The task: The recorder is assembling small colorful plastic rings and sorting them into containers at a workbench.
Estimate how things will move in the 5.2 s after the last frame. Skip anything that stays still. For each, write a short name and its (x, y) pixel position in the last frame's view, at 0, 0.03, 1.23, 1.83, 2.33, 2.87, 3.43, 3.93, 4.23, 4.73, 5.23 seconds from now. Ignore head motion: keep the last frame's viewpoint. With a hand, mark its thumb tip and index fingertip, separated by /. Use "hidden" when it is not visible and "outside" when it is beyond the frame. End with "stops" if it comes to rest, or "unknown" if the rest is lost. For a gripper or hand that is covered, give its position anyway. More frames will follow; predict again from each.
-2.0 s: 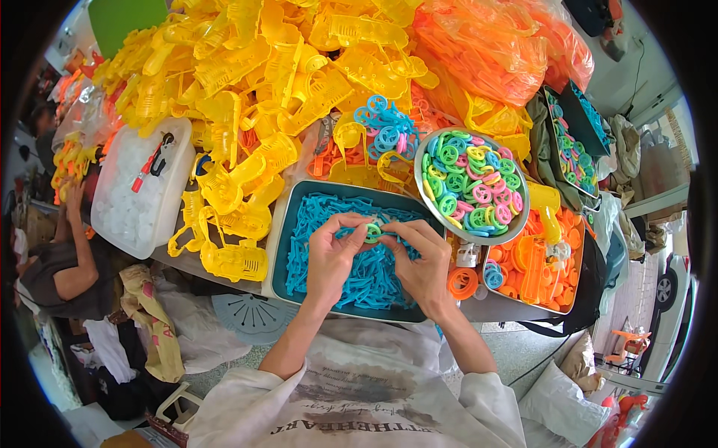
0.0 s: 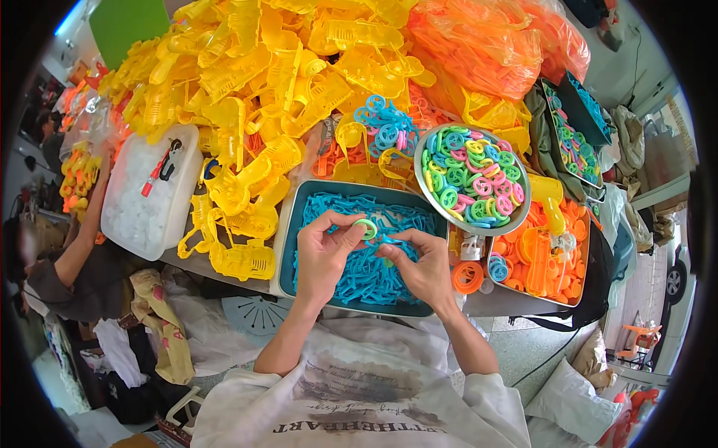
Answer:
green plastic wheel: (366, 230) (366, 230) (368, 237) (370, 237) (362, 238) (357, 146) (369, 106) stops
green plastic wheel: hidden hidden (390, 261) (389, 262) (393, 223) (396, 172) (401, 120) stops
blue plastic axle frame: (384, 239) (384, 239) (391, 240) (391, 239) (383, 236) (385, 149) (389, 110) stops
left hand: (361, 226)/(361, 221) (361, 226)/(361, 221) (362, 232)/(362, 233) (364, 233)/(363, 233) (364, 243)/(362, 229) (361, 155)/(358, 142) (357, 117)/(349, 106) (358, 232)/(359, 221) (368, 229)/(365, 217) (353, 239)/(354, 224) (336, 229)/(337, 218)
right hand: (381, 247)/(383, 243) (381, 247)/(382, 244) (380, 244)/(380, 241) (380, 243)/(379, 240) (379, 246)/(384, 232) (398, 176)/(403, 161) (410, 118)/(420, 104) (375, 213)/(361, 204) (380, 215)/(367, 201) (379, 235)/(373, 208) (385, 222)/(386, 201)

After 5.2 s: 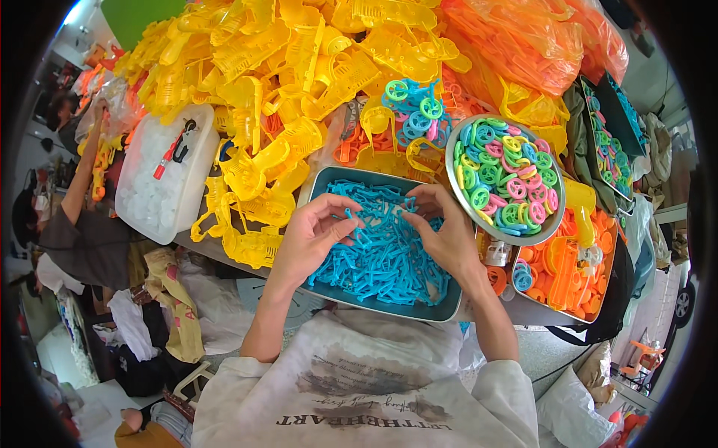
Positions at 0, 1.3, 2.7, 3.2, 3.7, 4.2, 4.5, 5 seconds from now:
left hand: (355, 221)/(357, 209) (355, 231)/(362, 216) (349, 266)/(356, 253) (332, 251)/(354, 238) (322, 259)/(346, 248) (320, 250)/(347, 225) (322, 236)/(344, 220) (353, 223)/(356, 214)
right hand: (409, 216)/(411, 193) (411, 217)/(404, 197) (407, 222)/(403, 204) (408, 222)/(403, 204) (408, 224)/(402, 205) (407, 224)/(402, 206) (407, 222)/(403, 204) (408, 223)/(408, 210)

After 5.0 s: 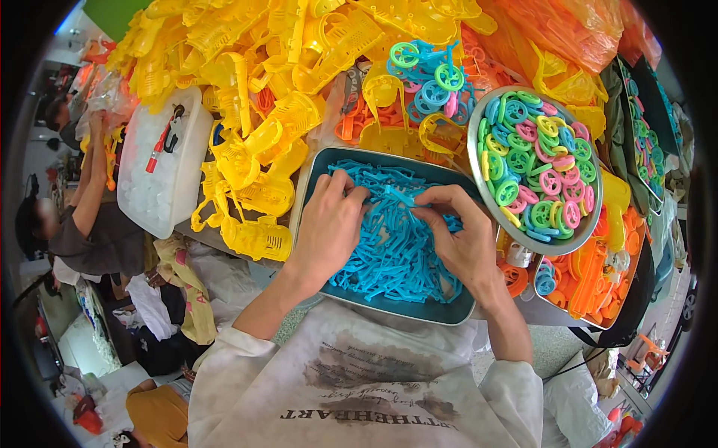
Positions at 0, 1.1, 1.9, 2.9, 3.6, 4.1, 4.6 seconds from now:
blue plastic axle frame: (403, 199) (410, 212) (407, 209) (407, 207) (411, 206) (411, 211) (414, 212)
left hand: (360, 209)/(362, 198) (396, 215)/(394, 200) (392, 211)/(392, 201) (393, 205)/(395, 203) (403, 209)/(396, 198) (405, 202)/(399, 207) (410, 199)/(406, 206)
right hand: (421, 212)/(420, 198) (417, 230)/(415, 226) unknown

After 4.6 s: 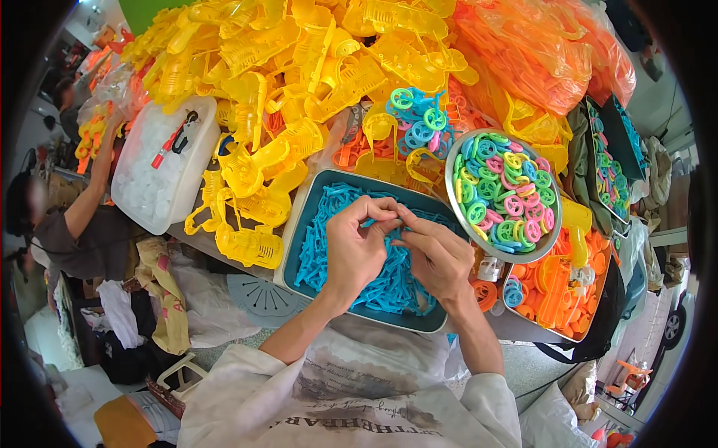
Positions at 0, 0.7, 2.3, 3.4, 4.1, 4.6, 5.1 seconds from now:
blue plastic axle frame: (397, 228) (401, 229) (403, 231) hidden (405, 204) stops
left hand: (394, 218)/(391, 223) (399, 219)/(392, 223) (379, 234)/(390, 224) (478, 168)/(478, 159) (377, 194)/(377, 184) (370, 217)/(369, 208) (374, 241)/(376, 229)
right hand: (402, 237)/(406, 235) (409, 236)/(411, 236) (406, 242)/(400, 212) (392, 227)/(392, 211) (406, 214)/(405, 198) stops

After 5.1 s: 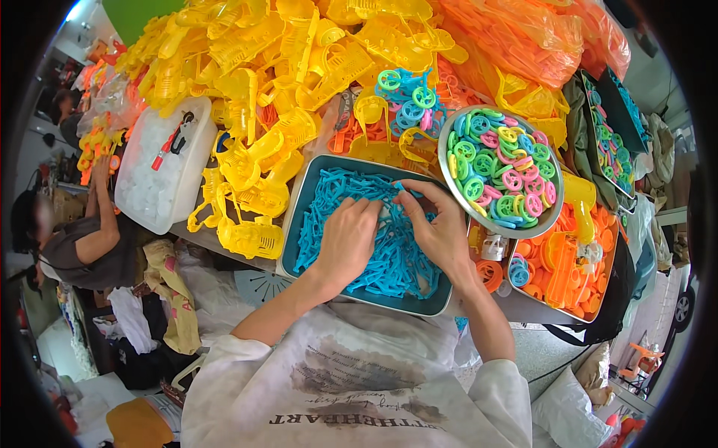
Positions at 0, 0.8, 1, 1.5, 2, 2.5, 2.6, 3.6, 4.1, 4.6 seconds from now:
blue plastic axle frame: (402, 188) (391, 201) (389, 204) (386, 205) (390, 200) (395, 195) (394, 195) (397, 198) (396, 199) (383, 220)
left hand: (375, 226)/(377, 213) (381, 213)/(382, 203) (380, 214)/(380, 198) (375, 214)/(376, 189) (442, 152)/(448, 144) (351, 165)/(350, 158) (343, 184)/(342, 176) (310, 198)/(313, 184) (318, 200)/(321, 190) (346, 194)/(342, 189)
right hand: (403, 198)/(400, 185) (399, 202)/(391, 197) (398, 205)/(392, 199) (391, 213)/(388, 204) (382, 219)/(380, 207) (388, 205)/(394, 196) (389, 205)/(396, 195) (395, 207)/(399, 198) (393, 209)/(398, 198) (384, 227)/(385, 217)

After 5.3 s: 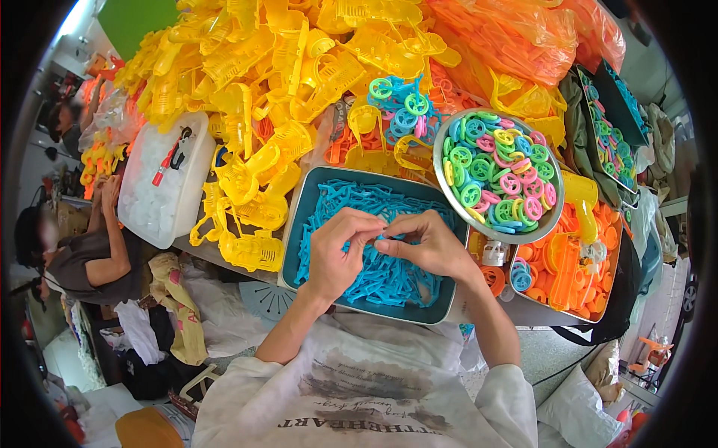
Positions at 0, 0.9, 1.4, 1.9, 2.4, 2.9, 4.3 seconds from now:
blue plastic axle frame: (381, 236) (388, 240) (377, 225) (375, 225) (376, 236) (378, 237) (386, 218)
left hand: (371, 226)/(376, 222) (382, 258)/(388, 232) (375, 238)/(381, 197) (373, 234)/(380, 207) (374, 247)/(395, 215) (373, 242)/(393, 221) (455, 150)/(460, 140)
right hand: (377, 248)/(373, 241) (381, 252)/(377, 247) (378, 238)/(376, 228) (386, 231)/(378, 226) (393, 241)/(383, 238) (393, 237)/(383, 240) (379, 227)/(377, 201)

